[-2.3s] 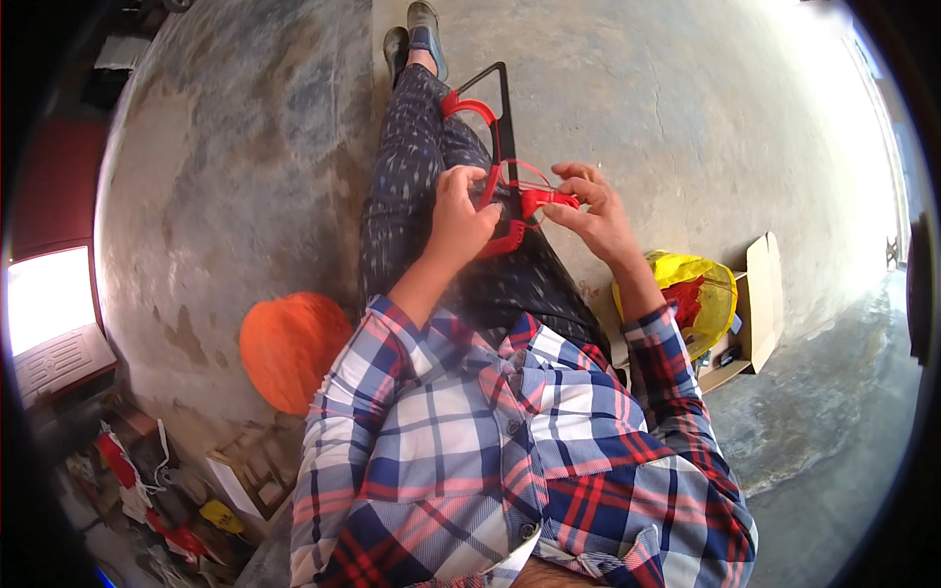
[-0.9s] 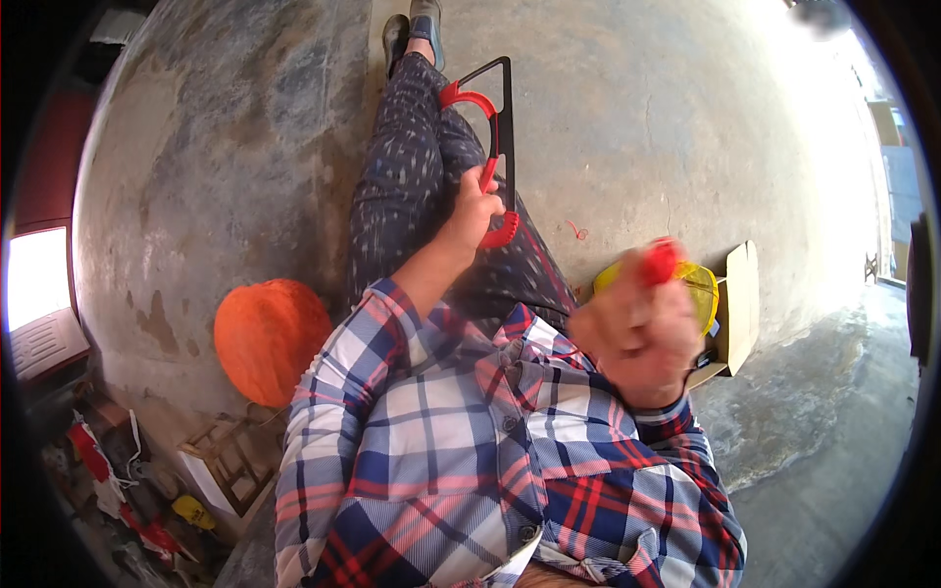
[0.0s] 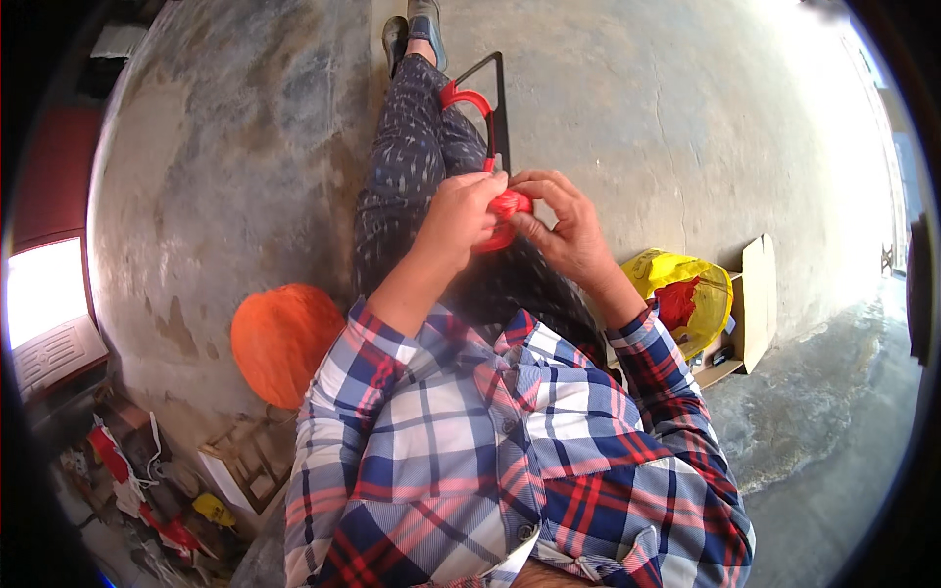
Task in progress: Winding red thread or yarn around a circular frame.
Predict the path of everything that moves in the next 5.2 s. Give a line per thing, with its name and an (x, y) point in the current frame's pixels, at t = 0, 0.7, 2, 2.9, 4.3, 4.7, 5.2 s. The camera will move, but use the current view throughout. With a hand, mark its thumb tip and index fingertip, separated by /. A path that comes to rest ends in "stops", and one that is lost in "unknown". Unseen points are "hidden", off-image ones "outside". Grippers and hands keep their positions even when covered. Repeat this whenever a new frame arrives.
black frame partly wrapped in red cord: (496, 150) (494, 153) (522, 155) (506, 154) stops
bundle of red cord: (509, 204) (785, 246) (466, 112) (498, 209) (593, 247) (595, 219) (529, 200)
left hand: (497, 171)/(500, 187) (500, 203)/(494, 198) (449, 111)/(460, 95) (492, 213)/(498, 200) (513, 209)/(508, 172) (524, 187)/(513, 181) (504, 173)/(503, 191)
right hand: (516, 214)/(517, 188) (793, 243)/(781, 231) (561, 214)/(553, 215) (525, 218)/(521, 202) (574, 281)/(569, 262) (594, 245)/(585, 228) (539, 218)/(536, 182)

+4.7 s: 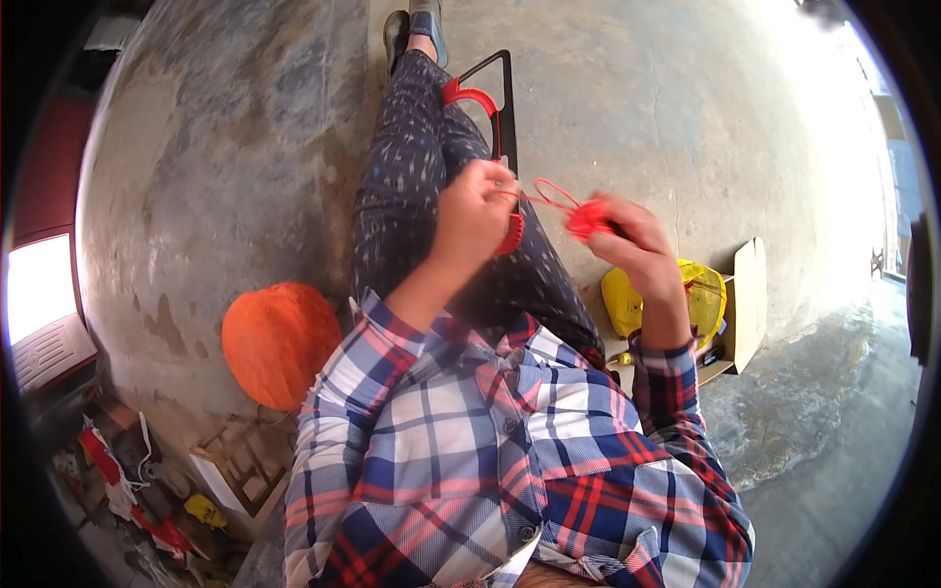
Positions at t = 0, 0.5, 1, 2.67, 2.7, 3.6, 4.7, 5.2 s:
bundle of red cord: (591, 219) (524, 199) (859, 306) (755, 316) (779, 347) (532, 243) (671, 233) (491, 201)
left hand: (519, 186)/(508, 180) (500, 172)/(498, 190) (502, 182)/(503, 192) (497, 198)/(495, 168) (496, 198)/(494, 167) (497, 196)/(491, 201) (539, 234)/(530, 222) (480, 189)/(490, 177)
right hand: (590, 244)/(580, 228) (534, 217)/(532, 181) (849, 322)/(838, 319) (766, 313)/(742, 291) (799, 363)/(774, 333) (522, 230)/(526, 217) (677, 230)/(662, 234) (532, 198)/(529, 184)

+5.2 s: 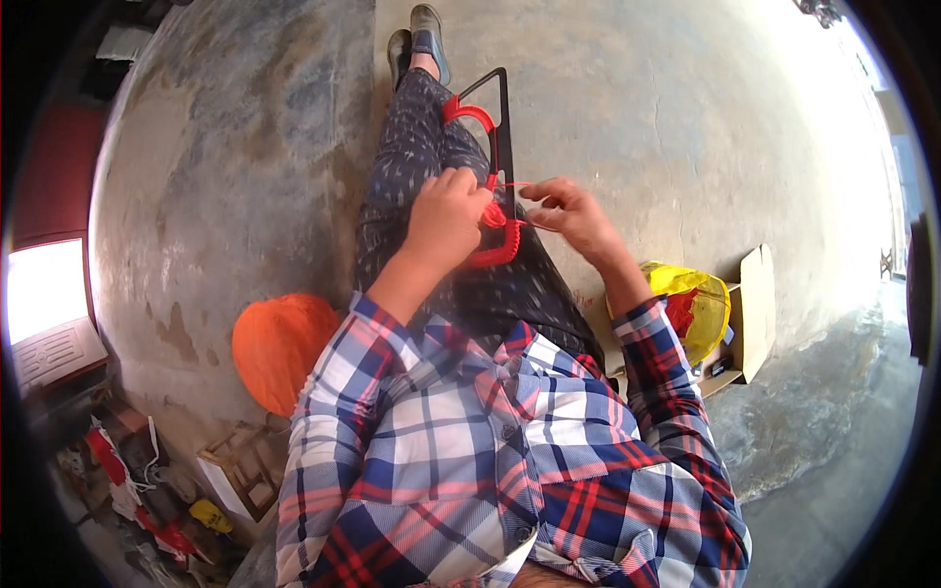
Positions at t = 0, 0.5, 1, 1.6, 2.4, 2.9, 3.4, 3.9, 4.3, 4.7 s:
bundle of red cord: (490, 213) (629, 218) (763, 445) (528, 226) (715, 250) (508, 209) (521, 206) (609, 264) (636, 245) (536, 211)
left hand: (479, 202)/(488, 189) (499, 213)/(498, 181) (503, 206)/(493, 167) (495, 197)/(485, 214) (500, 205)/(502, 205) (514, 207)/(517, 191) (497, 212)/(499, 190) (491, 205)/(495, 178) (522, 216)/(522, 196) (504, 196)/(504, 211)
right hand: (531, 210)/(528, 196) (644, 194)/(638, 194) (779, 465)/(752, 437) (515, 234)/(517, 217) (724, 252)/(701, 262) (572, 209)/(535, 228) (514, 222)/(514, 214) (594, 271)/(579, 245) (619, 261)/(638, 231) (525, 218)/(522, 208)

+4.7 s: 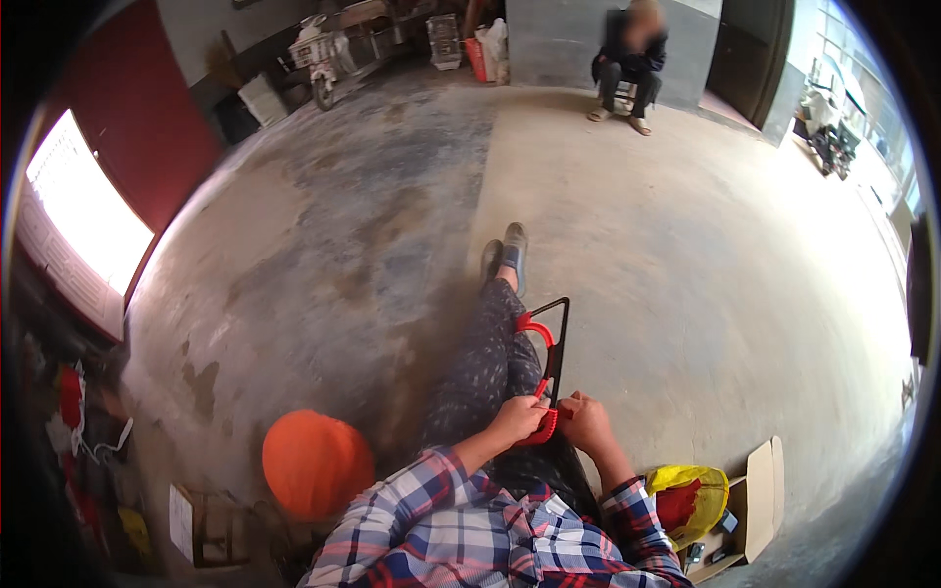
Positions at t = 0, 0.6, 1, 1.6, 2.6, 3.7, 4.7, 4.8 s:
bundle of red cord: (565, 413) hidden hidden (565, 394) (652, 422) (627, 408) (567, 409) (575, 407)
left hand: (542, 399)/(540, 411) (549, 383)/(539, 402) (548, 386)/(537, 402) (556, 376)/(551, 390) (571, 411)/(567, 393) (548, 403)/(551, 385) (539, 392)/(531, 399) (534, 374)/(525, 383)
right hand: (555, 418)/(554, 410) (569, 418)/(565, 411) (554, 408)/(554, 395) (559, 403)/(563, 392) (664, 410)/(653, 409) (638, 391)/(639, 382) (555, 410)/(556, 401) (564, 407)/(563, 396)

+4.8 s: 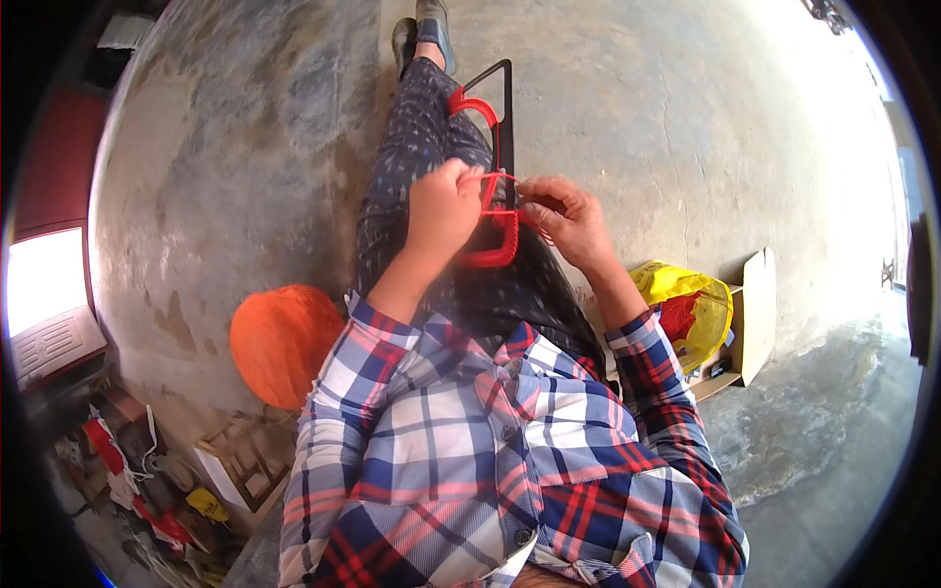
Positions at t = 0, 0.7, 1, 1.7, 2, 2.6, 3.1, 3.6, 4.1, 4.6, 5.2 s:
bundle of red cord: (541, 207) (497, 224) (480, 215) (662, 170) (673, 267) (534, 214) (515, 202) (630, 252) (613, 233) (524, 195) (731, 253)
left hand: (477, 169)/(467, 181) (492, 196)/(491, 211) (471, 180)/(470, 200) (492, 182)/(492, 183) (502, 196)/(499, 177) (539, 219)/(543, 202) (503, 204)/(504, 181) (501, 200)/(503, 179) (488, 169)/(488, 171) (499, 165)/(499, 181) (502, 199)/(494, 168)
right hand: (526, 209)/(523, 193) (518, 223)/(515, 194) (524, 210)/(526, 192) (669, 144)/(648, 136) (696, 235)/(667, 239) (559, 223)/(525, 235) (516, 207)/(512, 200) (641, 252)/(618, 243) (609, 240)/(612, 222) (521, 203)/(523, 173) (744, 249)/(726, 257)

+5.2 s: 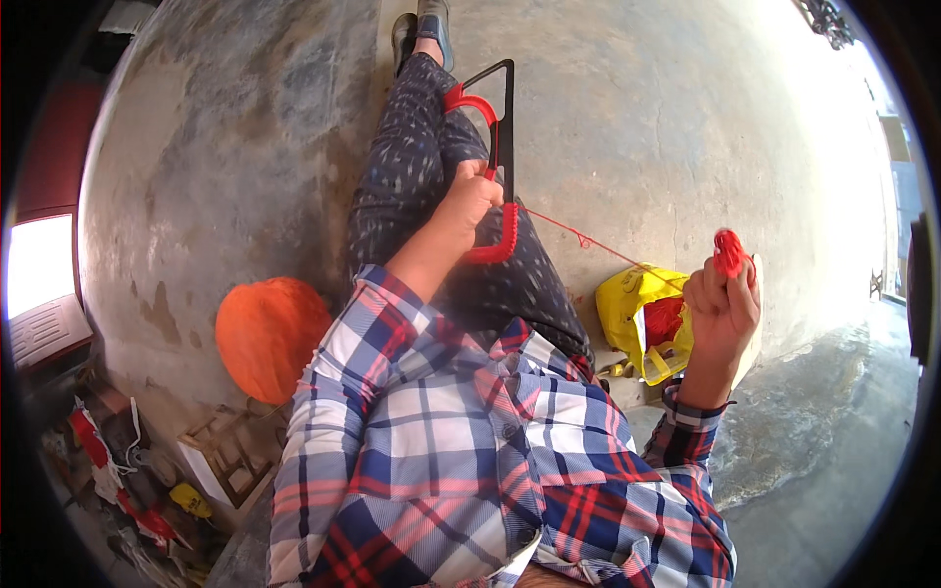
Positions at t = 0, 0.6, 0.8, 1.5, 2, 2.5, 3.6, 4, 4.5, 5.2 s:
black frame partly wrapped in red cord: (500, 159) (505, 155) (505, 155) (504, 159) (502, 159) (504, 150) (500, 158) (507, 161) (498, 158) (513, 180)
bundle of red cord: (728, 254) (483, 171) (492, 206) (646, 319) (545, 210) (505, 176) (747, 224) (491, 162) (560, 181) (585, 222)
left hand: (501, 195)/(493, 165) (485, 174)/(492, 160) (472, 202)/(484, 193) (500, 195)/(503, 174) (500, 189)/(491, 197) (504, 160)/(505, 169) (498, 191)/(487, 167) (489, 168)/(492, 143) (488, 183)/(485, 165) (509, 223)/(514, 200)
right hand: (740, 250)/(723, 258) (592, 174)/(565, 179) (520, 199)/(516, 193) (673, 324)/(655, 290) (550, 210)/(541, 201) (526, 185)/(528, 173) (746, 222)/(731, 212) (584, 171)/(552, 184) (568, 185)/(561, 169) (563, 226)/(561, 220)

